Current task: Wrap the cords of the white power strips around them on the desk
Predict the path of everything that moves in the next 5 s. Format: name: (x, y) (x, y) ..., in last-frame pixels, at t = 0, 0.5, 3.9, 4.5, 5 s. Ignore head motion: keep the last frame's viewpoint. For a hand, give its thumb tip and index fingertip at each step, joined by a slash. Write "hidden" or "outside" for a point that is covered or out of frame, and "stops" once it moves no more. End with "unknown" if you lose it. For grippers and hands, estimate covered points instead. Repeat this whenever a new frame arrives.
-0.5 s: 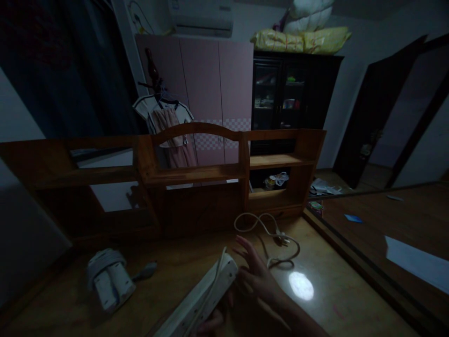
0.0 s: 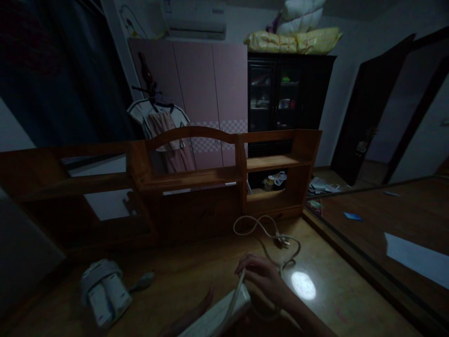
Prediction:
white power strip with cord: (214, 320) (222, 311) (190, 298) (190, 296) (200, 304)
right hand: (243, 271)/(238, 274) (243, 266)/(237, 256) (234, 291)/(233, 293) (233, 312)/(235, 312) (229, 320)/(238, 314)

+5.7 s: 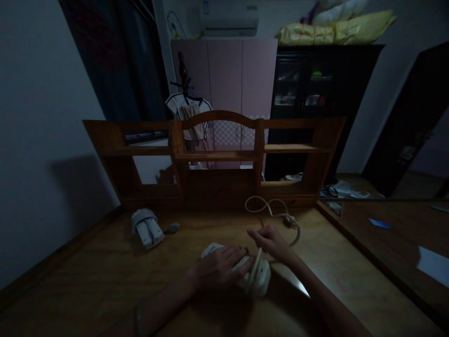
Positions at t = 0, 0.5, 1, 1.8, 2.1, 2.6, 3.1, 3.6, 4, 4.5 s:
white power strip with cord: (236, 267) (227, 240) (205, 230) (220, 242) (227, 255) (226, 255) (223, 245) (208, 227) (212, 236) (219, 243)
left hand: (240, 273)/(252, 264) (232, 250)/(232, 227) (216, 230)/(219, 211) (228, 245)/(237, 232) (239, 267)/(244, 247) (234, 269)/(240, 246) (231, 255)/(229, 228) (224, 228)/(214, 205) (234, 250)/(229, 215) (236, 251)/(236, 227)
right hand: (249, 232)/(263, 249) (246, 229)/(244, 240) (237, 251)/(237, 254) (245, 250)/(255, 242) (250, 249)/(261, 243) (248, 236)/(245, 243) (244, 235)/(241, 242) (240, 245)/(237, 245) (237, 251)/(238, 252) (239, 248)/(245, 258)

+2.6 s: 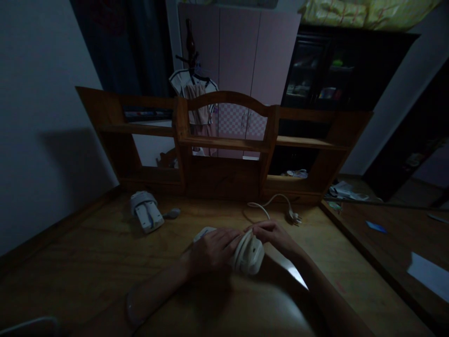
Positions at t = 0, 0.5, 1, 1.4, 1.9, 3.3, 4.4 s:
white power strip with cord: (229, 248) (227, 238) (211, 217) (215, 226) (222, 234) (235, 258) (229, 243)
left hand: (237, 263)/(244, 241) (235, 248)/(235, 221) (228, 220)/(219, 196) (236, 243)/(234, 207) (239, 243)/(241, 219) (240, 259)/(242, 257) (241, 252)/(242, 223)
right hand: (254, 230)/(250, 237) (249, 229)/(245, 236) (243, 238)/(240, 238) (240, 244)/(241, 245) (243, 242)/(249, 252) (250, 244)/(254, 239) (251, 227)/(247, 234)

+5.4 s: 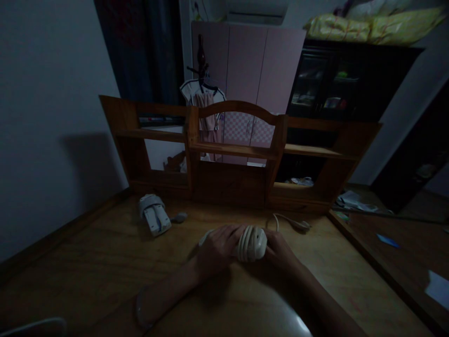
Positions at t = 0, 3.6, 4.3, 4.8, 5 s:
white power strip with cord: (234, 243) (222, 235) (228, 241) (221, 254) (223, 258)
right hand: (257, 240)/(255, 244) (258, 229)/(259, 239) (262, 234)/(264, 242) (260, 243)/(264, 253) (256, 250)/(261, 259)

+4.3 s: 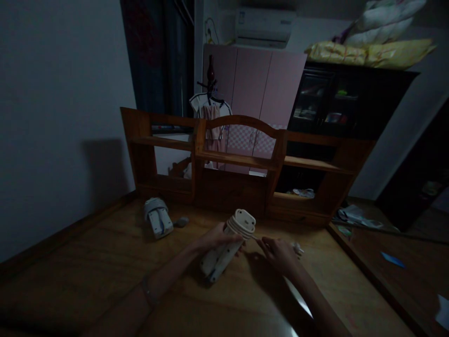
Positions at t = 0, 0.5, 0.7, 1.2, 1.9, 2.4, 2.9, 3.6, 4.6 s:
white power strip with cord: (227, 247) (220, 260) (221, 264) (230, 274) (228, 232) (225, 231) (234, 241) (235, 236) (233, 240)
left hand: (242, 239)/(244, 237) (237, 248)/(239, 253) (239, 255)/(244, 259) (250, 261)/(252, 266) (241, 228)/(236, 223) (238, 237)/(231, 213) (243, 249)/(246, 226) (228, 242)/(245, 218) (231, 247)/(239, 222)
right hand: (260, 242)/(262, 251) (257, 251)/(262, 261) (254, 257)/(258, 267) (266, 254)/(274, 270) (259, 246)/(260, 247) (257, 253)/(255, 249) (255, 256)/(255, 257) (253, 251)/(254, 249) (259, 255)/(253, 255)

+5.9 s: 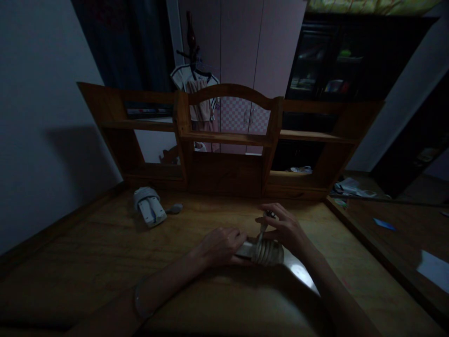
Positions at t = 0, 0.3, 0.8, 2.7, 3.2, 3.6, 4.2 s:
white power strip with cord: (246, 249) (247, 248) (251, 259) (247, 241) (230, 217) (235, 221) (234, 225)
left hand: (252, 266)/(242, 243) (251, 263)/(242, 241) (250, 270)/(250, 245) (249, 251)/(256, 227) (236, 225)/(236, 200) (242, 232)/(241, 205) (242, 236)/(244, 208)
right hand: (261, 232)/(257, 222) (261, 234)/(257, 226) (271, 240)/(264, 240) (262, 211)/(257, 227) (256, 224)/(264, 194) (252, 230)/(255, 199) (254, 232)/(253, 206)

